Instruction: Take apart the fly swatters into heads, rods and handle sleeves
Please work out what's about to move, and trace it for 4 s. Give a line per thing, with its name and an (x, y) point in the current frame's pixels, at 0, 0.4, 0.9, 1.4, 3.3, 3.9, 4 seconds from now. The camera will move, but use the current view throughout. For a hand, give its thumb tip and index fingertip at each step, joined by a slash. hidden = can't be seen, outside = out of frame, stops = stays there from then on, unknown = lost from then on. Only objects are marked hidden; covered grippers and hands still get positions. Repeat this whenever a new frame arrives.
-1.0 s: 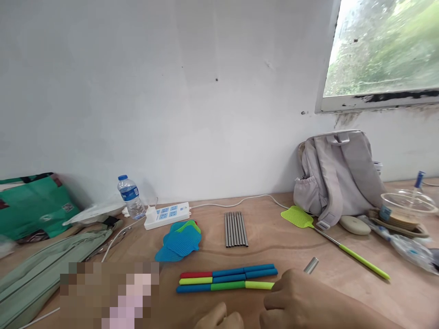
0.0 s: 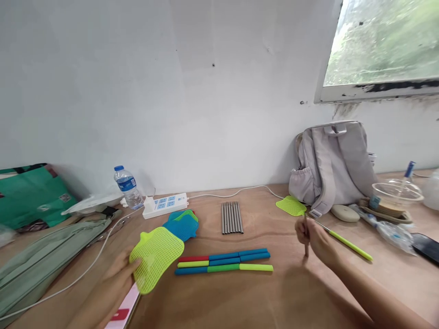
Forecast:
yellow-green swatter head: (157, 256) (177, 226) (179, 224) (193, 218) (185, 218) stops
metal rod: (306, 237) (271, 216) (245, 217) stops
yellow-green swatter head: (291, 206) (291, 206) (291, 206) (291, 206) (325, 172) (235, 196) (220, 212)
metal rod: (319, 224) (319, 224) (319, 224) (317, 221) (280, 219) (272, 248) (270, 251)
yellow-green handle sleeve: (350, 245) (350, 245) (350, 245) (339, 236) hidden (194, 263) (194, 263)
left hand: (143, 251)/(142, 244) (172, 222)/(171, 214) (175, 222)/(174, 219) (203, 221)/(197, 211) unknown
right hand: (307, 220)/(304, 235) (266, 215)/(265, 221) (246, 214)/(243, 213) (322, 233)/(318, 227) (296, 184)/(306, 198) (244, 217)/(253, 225) (236, 231)/(247, 240)

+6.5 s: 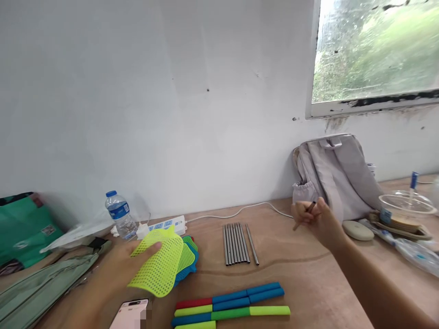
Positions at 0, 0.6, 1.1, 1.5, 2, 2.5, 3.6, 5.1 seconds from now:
yellow-green swatter head: (159, 261) (179, 253) (188, 248) (194, 244) (200, 244) stops
metal rod: (305, 215) (289, 234) (272, 224) (266, 233) (255, 240) (252, 240) (252, 244) (252, 244)
yellow-green handle sleeve: (195, 326) (195, 326) (195, 326) (195, 326) (195, 326) (195, 326) outside outside
yellow-green handle sleeve: (270, 311) (270, 311) (270, 311) (270, 311) (270, 311) (270, 311) (266, 304) outside
blue handle sleeve: (266, 294) (266, 294) (266, 294) (266, 294) (266, 294) (266, 294) (262, 296) outside
blue handle sleeve: (263, 288) (263, 288) (263, 288) (263, 288) (263, 288) (263, 288) (259, 289) outside
left hand: (157, 251)/(153, 258) (174, 247)/(170, 248) unknown
right hand: (311, 198)/(314, 220) (285, 214)/(289, 219) (274, 226)/(279, 229) (265, 240)/(260, 236) (256, 255)/(250, 242) (253, 263)/(247, 246) (268, 319)/(252, 287) outside/(257, 318)

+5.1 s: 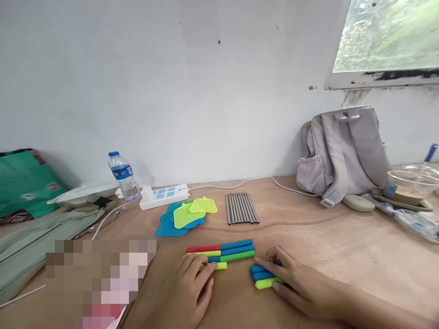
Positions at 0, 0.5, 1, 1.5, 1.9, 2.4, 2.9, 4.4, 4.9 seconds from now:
yellow-green handle sleeve: (270, 282) (242, 279) (240, 286) (243, 283) (211, 291) (209, 278) stops
blue handle sleeve: (266, 275) (239, 271) (241, 270) (241, 270) (241, 270) (240, 271) (240, 271) (237, 272) (237, 273)
blue handle sleeve: (262, 269) (235, 264) (242, 262) (242, 262) (241, 262) (240, 263) (239, 263) (237, 265) (236, 266)
left hand: (208, 279)/(219, 266) (199, 277)/(214, 270) (216, 297)/(225, 286) (222, 297)/(236, 301) (182, 310)/(202, 304) (182, 289)/(195, 291) (187, 280)/(199, 287) (210, 275)/(210, 247) (209, 276)/(208, 248)
right hand: (277, 286)/(256, 262) (248, 283)/(240, 273) (255, 295)/(243, 297) (265, 282)/(255, 288) (263, 276)/(253, 280) (262, 272)/(249, 273) (260, 270)/(246, 272) (246, 269)/(236, 244) (241, 273)/(234, 245)

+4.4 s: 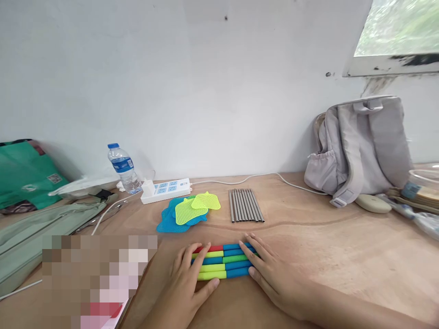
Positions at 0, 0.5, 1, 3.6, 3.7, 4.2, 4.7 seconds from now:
metal rod: (257, 205) (257, 205) (257, 205) (258, 205) (258, 204) (265, 207) (287, 236)
left hand: (212, 275)/(212, 245) (211, 276)/(210, 246) (189, 245)/(191, 233) outside/(282, 328) outside (256, 312)/(254, 325) (222, 279)/(231, 278)
right hand: (251, 271)/(240, 244) (245, 275)/(238, 244) (256, 239)/(248, 229) (265, 216)/(260, 213) (266, 215)/(260, 214) (273, 221)/(265, 221) (291, 259)/(279, 258)

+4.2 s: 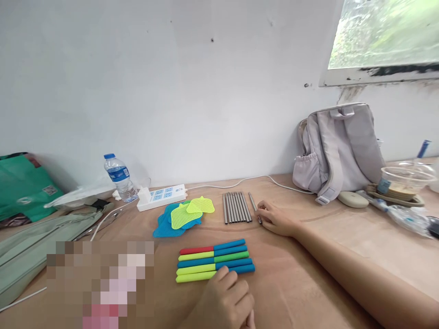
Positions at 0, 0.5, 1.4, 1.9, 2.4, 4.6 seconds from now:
metal rod: (255, 208) (274, 233) (290, 232) (290, 240) (287, 260) (287, 289)
blue handle sleeve: (238, 270) (238, 270) (243, 270) (253, 276) (245, 280) hidden
left hand: (246, 304)/(244, 316) (216, 276)/(224, 274) (212, 282)/(220, 279) (239, 293)/(255, 277) (240, 285)/(245, 282) unknown
right hand: (264, 220)/(257, 221) (278, 255)/(267, 254) (262, 271)/(260, 269) (296, 253)/(284, 254) (276, 269)/(274, 271) (267, 297)/(270, 300)

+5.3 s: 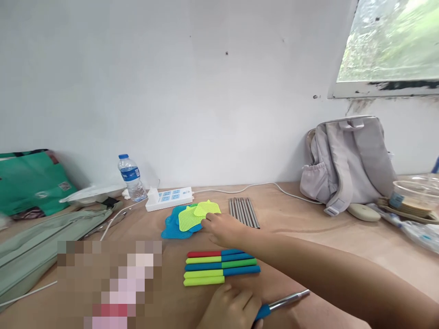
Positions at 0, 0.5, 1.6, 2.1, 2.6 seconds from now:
metal rod: (288, 300) (287, 304) (283, 308) (278, 297) (274, 287)
blue handle sleeve: (261, 313) (264, 313) (247, 315) hidden hidden
blue swatter head: (180, 220) (179, 225) (314, 253) (309, 251) (318, 279)
left hand: (263, 315)/(257, 308) (265, 321)/(257, 313) (243, 313)/(249, 307) unknown
right hand: (211, 234)/(207, 229) (201, 226)/(198, 228) (341, 294)/(315, 279) (307, 264)/(291, 233) (300, 280)/(297, 255)

